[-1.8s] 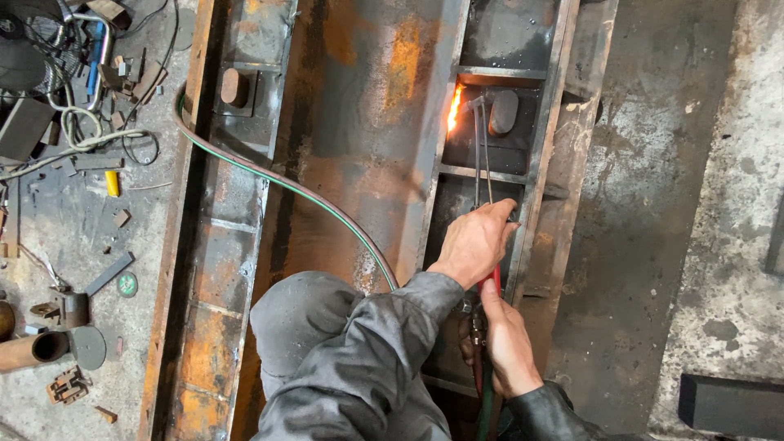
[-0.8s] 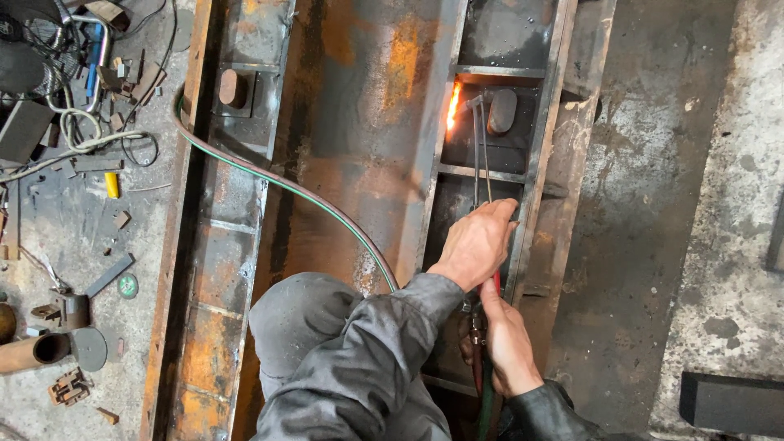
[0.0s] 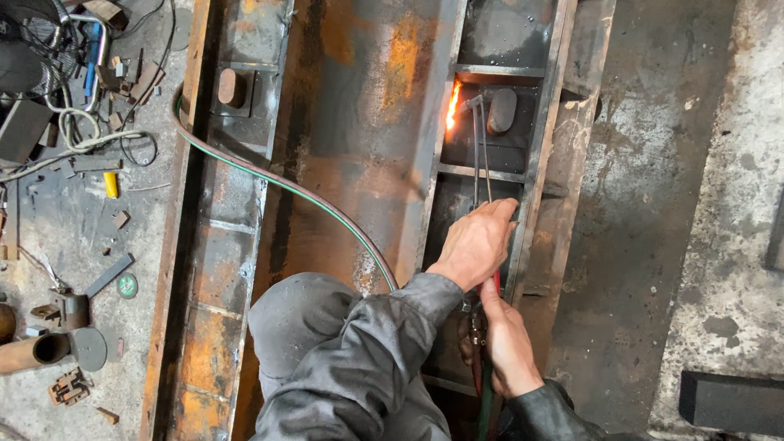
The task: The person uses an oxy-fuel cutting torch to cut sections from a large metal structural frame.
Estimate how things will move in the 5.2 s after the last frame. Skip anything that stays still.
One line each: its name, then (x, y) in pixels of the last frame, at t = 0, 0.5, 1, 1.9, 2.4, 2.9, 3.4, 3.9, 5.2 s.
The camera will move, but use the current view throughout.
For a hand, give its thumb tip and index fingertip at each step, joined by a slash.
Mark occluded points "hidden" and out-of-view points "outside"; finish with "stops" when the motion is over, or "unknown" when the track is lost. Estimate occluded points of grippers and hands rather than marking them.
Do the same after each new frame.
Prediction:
right hand: (491, 281)/(467, 312) (491, 281)/(466, 312) (488, 280)/(463, 310) (479, 281)/(453, 303) (477, 279)/(450, 300) stops

